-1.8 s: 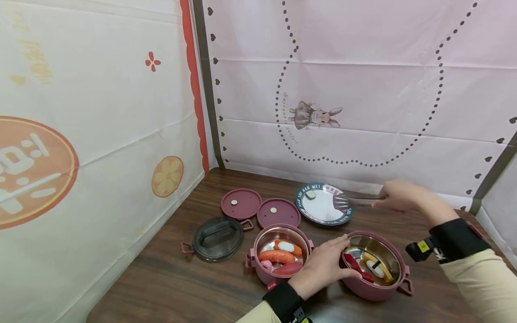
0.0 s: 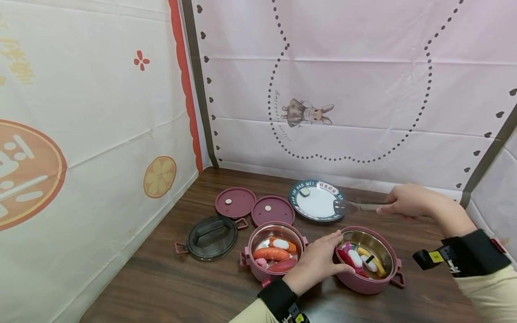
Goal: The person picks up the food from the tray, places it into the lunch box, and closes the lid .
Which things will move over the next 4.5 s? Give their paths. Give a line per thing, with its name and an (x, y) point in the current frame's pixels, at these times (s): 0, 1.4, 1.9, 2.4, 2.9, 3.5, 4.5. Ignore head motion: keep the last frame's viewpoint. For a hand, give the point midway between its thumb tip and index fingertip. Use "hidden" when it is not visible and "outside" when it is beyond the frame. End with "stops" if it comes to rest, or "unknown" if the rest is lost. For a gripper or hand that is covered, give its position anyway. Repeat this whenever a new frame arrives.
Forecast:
metal tongs: (369, 207) (325, 192) (323, 194) (329, 193) (337, 192) (356, 195) (399, 229)
black and green toy sushi roll: (305, 192) (305, 192) (306, 192) (310, 191) (317, 191) (332, 193) (362, 220)
right hand: (369, 215) (322, 197) (319, 201) (325, 200) (333, 201) (351, 206) (399, 235)

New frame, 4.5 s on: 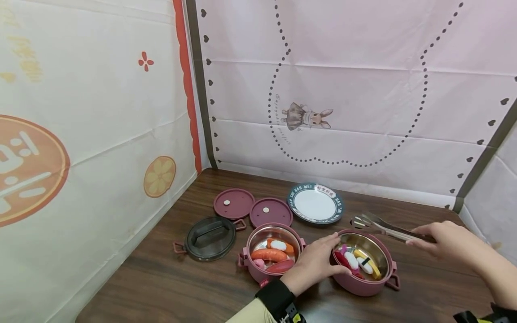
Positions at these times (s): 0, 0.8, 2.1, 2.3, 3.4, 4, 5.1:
metal tongs: (394, 231) (409, 248) (432, 260) (432, 260) (431, 271) (431, 275) (432, 277)
black and green toy sushi roll: (359, 222) (348, 246) stops
right hand: (395, 237) (406, 256) (423, 265) (421, 267) (422, 284) (420, 291) (422, 291)

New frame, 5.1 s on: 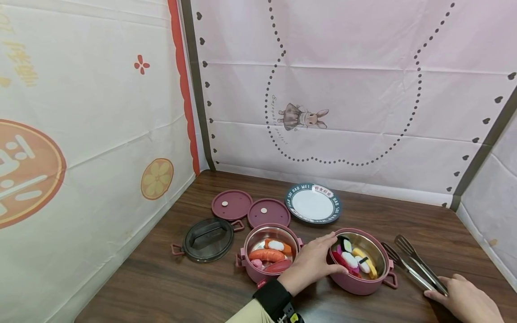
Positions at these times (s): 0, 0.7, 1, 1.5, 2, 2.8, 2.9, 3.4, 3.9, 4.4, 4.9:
right hand: (419, 289) (418, 289) (418, 289) (419, 278) (405, 253) (361, 255) (358, 257) stops

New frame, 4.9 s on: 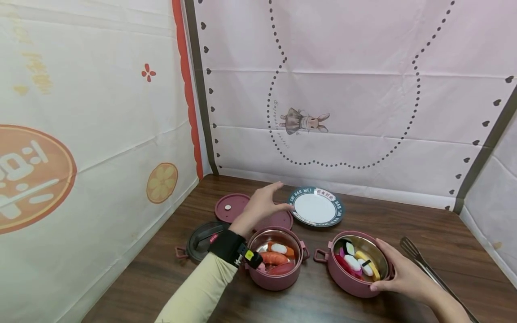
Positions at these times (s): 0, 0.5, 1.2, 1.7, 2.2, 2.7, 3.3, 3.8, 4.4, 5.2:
round pink inner lid: (276, 221) (276, 221) (276, 221) (273, 216) (266, 210) (264, 193) (292, 197) (318, 213) (349, 235) (366, 250)
left hand: (278, 194) (248, 196) (244, 220) (244, 224) (248, 220) (241, 204) (261, 204) (285, 218) (313, 240) (334, 256)

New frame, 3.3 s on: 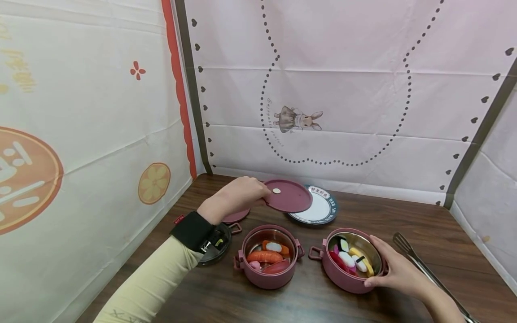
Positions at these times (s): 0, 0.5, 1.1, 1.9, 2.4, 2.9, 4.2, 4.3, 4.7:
round pink inner lid: (287, 196) (313, 211) (344, 233) (360, 247) (357, 249) stops
left hand: (255, 204) (280, 217) (308, 238) (329, 254) (330, 261) (338, 252) (339, 240) (339, 240) unknown
right hand: (354, 255) (354, 255) (353, 254) (382, 243) (379, 242) (369, 234) (340, 246) stops

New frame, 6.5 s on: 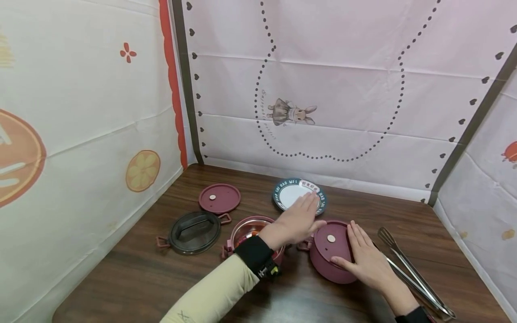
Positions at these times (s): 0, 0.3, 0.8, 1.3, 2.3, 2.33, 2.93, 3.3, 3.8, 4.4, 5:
round pink inner lid: (220, 198) (220, 198) (220, 198) (220, 198) (220, 198) (220, 198) (223, 197) (225, 195) (228, 190) (235, 186) (254, 210)
left hand: (310, 207) (277, 186) (224, 171) (200, 181) (193, 201) (193, 201) (197, 197) (202, 201) (202, 192) (207, 188) (221, 205)

